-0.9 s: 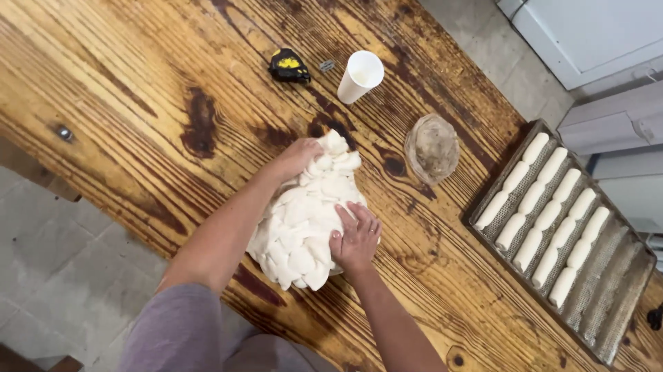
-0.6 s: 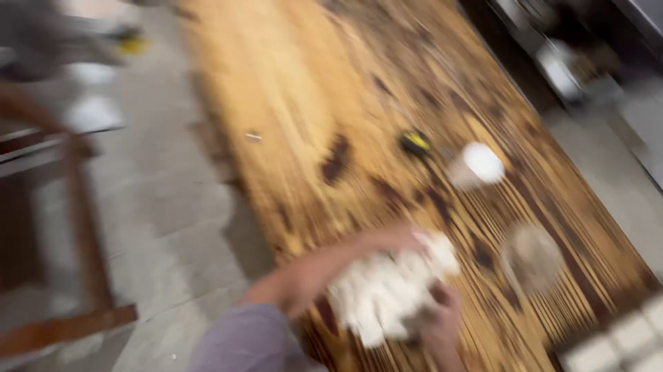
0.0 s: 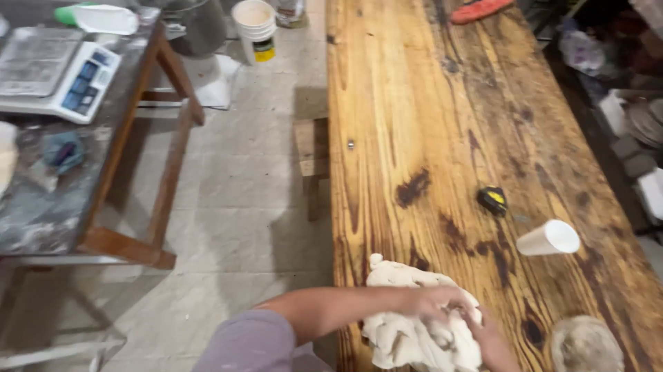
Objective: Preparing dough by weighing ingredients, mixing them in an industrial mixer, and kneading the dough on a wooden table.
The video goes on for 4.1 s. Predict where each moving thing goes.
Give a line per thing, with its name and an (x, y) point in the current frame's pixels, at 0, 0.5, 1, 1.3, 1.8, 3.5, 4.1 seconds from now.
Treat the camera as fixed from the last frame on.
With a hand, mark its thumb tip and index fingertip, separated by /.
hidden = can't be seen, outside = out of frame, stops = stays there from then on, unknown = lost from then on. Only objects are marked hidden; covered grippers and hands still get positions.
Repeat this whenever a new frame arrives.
large mass of white dough: (416, 322) (410, 342) (426, 367) (436, 342) (444, 323) (444, 315) (444, 315)
left hand: (453, 326)/(474, 315) (403, 269)/(417, 276) (429, 356)/(434, 317) (450, 310)/(453, 282) (414, 353)/(433, 324) (428, 339)/(427, 300) (421, 340)/(418, 297)
right hand: (465, 312)/(471, 309) (453, 367)/(476, 356) outside (489, 348)/(506, 333) outside/(479, 363) unknown

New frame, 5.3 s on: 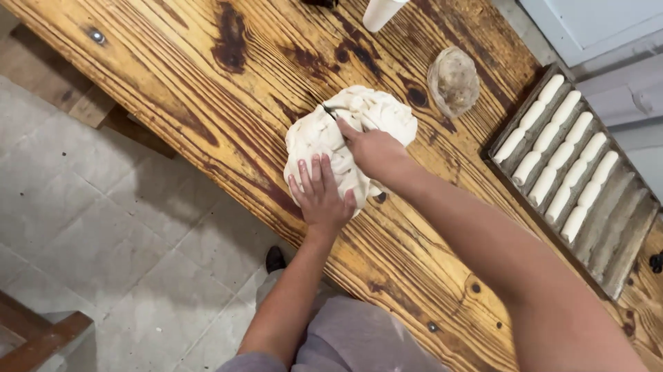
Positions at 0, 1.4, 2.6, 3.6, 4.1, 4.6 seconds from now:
large mass of white dough: (347, 139) (352, 137) (368, 130) stops
half portion of white dough: hidden hidden (334, 176) (312, 230) (311, 195) (313, 175)
black-handled kitchen knife: (336, 119) hidden (422, 252) (507, 271) stops
left hand: (351, 188)/(326, 156) (353, 194)/(325, 158) (361, 152)/(356, 138) (323, 243)/(276, 205) (328, 157)/(329, 136) (297, 147)/(309, 139)
right hand: (354, 144)/(340, 126) (393, 192)/(377, 174) (440, 284)/(433, 257) (340, 261)/(364, 200) (330, 185)/(347, 160) (305, 192)/(302, 166)

